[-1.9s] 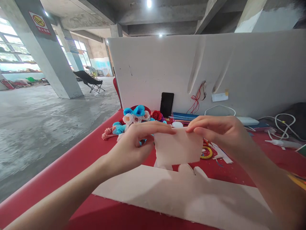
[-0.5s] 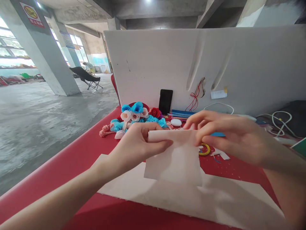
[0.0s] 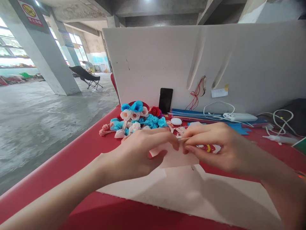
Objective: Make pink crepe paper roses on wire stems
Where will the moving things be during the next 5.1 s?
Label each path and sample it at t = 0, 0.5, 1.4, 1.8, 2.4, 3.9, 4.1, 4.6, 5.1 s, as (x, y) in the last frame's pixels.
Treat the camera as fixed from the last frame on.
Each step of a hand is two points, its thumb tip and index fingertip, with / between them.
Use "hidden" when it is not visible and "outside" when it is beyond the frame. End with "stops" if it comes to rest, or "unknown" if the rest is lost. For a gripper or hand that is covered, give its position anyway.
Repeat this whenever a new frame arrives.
folded pale pink crepe paper: (177, 157) (192, 154) (178, 132) (175, 135) (181, 128) (176, 164) (175, 179) (176, 167) (189, 172)
left hand: (162, 150)/(178, 151) (143, 124)/(153, 131) (176, 142)/(163, 154) (170, 131)/(167, 138) (168, 128)/(170, 133) unknown
right hand: (189, 149)/(191, 162) (211, 139)/(216, 155) (200, 110)/(194, 103) (187, 133)/(175, 124) (187, 125)/(181, 124) (183, 138)/(181, 154) (181, 143)/(181, 160) (193, 129)/(188, 132) (174, 134)/(174, 141)

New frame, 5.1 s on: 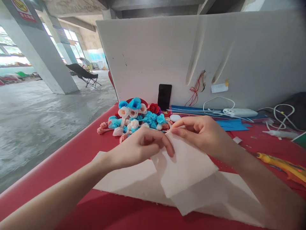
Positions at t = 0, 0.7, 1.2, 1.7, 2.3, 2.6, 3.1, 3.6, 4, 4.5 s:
folded pale pink crepe paper: (187, 169) (177, 150) (179, 127) (182, 135) (195, 201) (199, 210) (190, 218) stops
left hand: (158, 151)/(172, 160) (183, 148)/(184, 137) (173, 133)/(167, 138) (173, 136)/(149, 143) (164, 182)/(166, 189) (170, 217)/(182, 218) (171, 218)/(183, 214) (171, 219)/(184, 215) (168, 222)/(188, 214) (171, 219)/(190, 211)
right hand: (172, 131)/(172, 138) (184, 115)/(182, 120) (200, 106)/(200, 114) (192, 121)/(190, 122) (205, 182)/(212, 191) (216, 195)/(220, 190) outside/(184, 185) outside/(182, 184) outside/(182, 184) outside/(185, 181)

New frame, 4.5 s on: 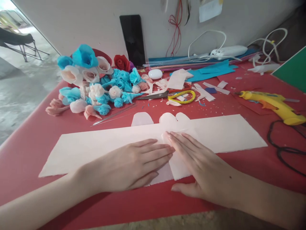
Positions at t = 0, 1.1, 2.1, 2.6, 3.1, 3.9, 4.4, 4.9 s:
folded pale pink crepe paper: (176, 164) (176, 164) (176, 164) (176, 164) (176, 164) (176, 164) (174, 152) (184, 138)
left hand: (157, 175)/(175, 162) (156, 200)/(177, 171) (189, 160)/(197, 155) (194, 159)/(202, 146) (192, 160)/(207, 151) (187, 137)/(186, 121) (173, 148)/(177, 129) (178, 136)/(172, 141)
right hand: (172, 182)/(169, 138) (175, 194)/(172, 138) (225, 145)/(213, 148) (227, 167)/(212, 164) unknown

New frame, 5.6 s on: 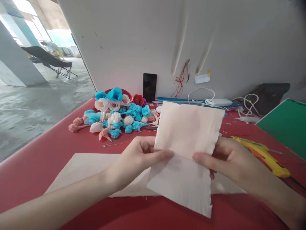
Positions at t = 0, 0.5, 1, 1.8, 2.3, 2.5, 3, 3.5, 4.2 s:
folded pale pink crepe paper: (185, 150) (190, 187) (185, 196) (192, 191) (204, 176) (185, 154) (167, 152) (164, 152) (171, 175)
left hand: (174, 152)/(175, 159) (171, 153)/(178, 151) (171, 163)/(186, 169) (169, 173)/(186, 179) (155, 162)/(172, 168) (155, 133)/(170, 137) (170, 153)/(176, 151) (164, 145)/(164, 139) (171, 167)/(163, 174)
right hand: (189, 153)/(188, 156) (200, 159)/(189, 160) (196, 160)/(188, 174) (192, 164)/(201, 176) (206, 145)/(207, 157) (200, 137)/(198, 144) (186, 140)/(183, 145) (180, 144)/(181, 156) (179, 122)/(173, 117)

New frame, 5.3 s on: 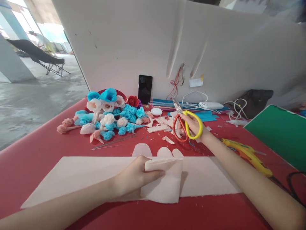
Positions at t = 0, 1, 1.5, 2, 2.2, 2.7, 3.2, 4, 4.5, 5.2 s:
folded pale pink crepe paper: (164, 181) (142, 91) (149, 99) (152, 104) (153, 106) (155, 108) (155, 105) (155, 110) (157, 113) (157, 115)
red and yellow handled scissors: (184, 121) (197, 131) (190, 140) (191, 138) (191, 137) (197, 137) (197, 140) (193, 148) (196, 146) hidden
left hand: (165, 172)/(161, 178) (144, 94)/(141, 97) (150, 100)/(148, 103) (152, 102)/(153, 99) (154, 103)/(154, 97) (155, 103)/(156, 95) (154, 102)/(152, 90) (155, 106)/(158, 99) (157, 109)/(160, 106) (158, 109)/(162, 103)
right hand: (179, 113)/(176, 121) (194, 137)/(176, 136) (183, 147)/(167, 147) unknown

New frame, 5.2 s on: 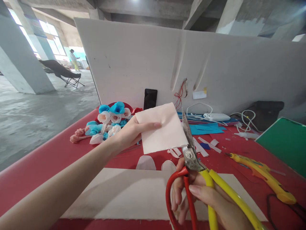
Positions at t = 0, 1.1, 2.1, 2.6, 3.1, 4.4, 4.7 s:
folded pale pink crepe paper: (162, 129) (172, 140) (158, 127) (158, 136) (148, 170) (148, 174) (148, 174)
red and yellow handled scissors: hidden (205, 167) (211, 141) (206, 141) (205, 142) (222, 137) (229, 136)
small pink crepe paper scrap: (170, 205) (170, 205) (170, 205) (170, 205) (170, 205) (170, 205) (210, 192)
left hand: (163, 124)/(166, 118) (171, 136)/(176, 128) (159, 124)/(160, 122) (161, 132)/(158, 137) (154, 153)/(155, 155) (212, 183)/(210, 181) (213, 167)/(201, 181)

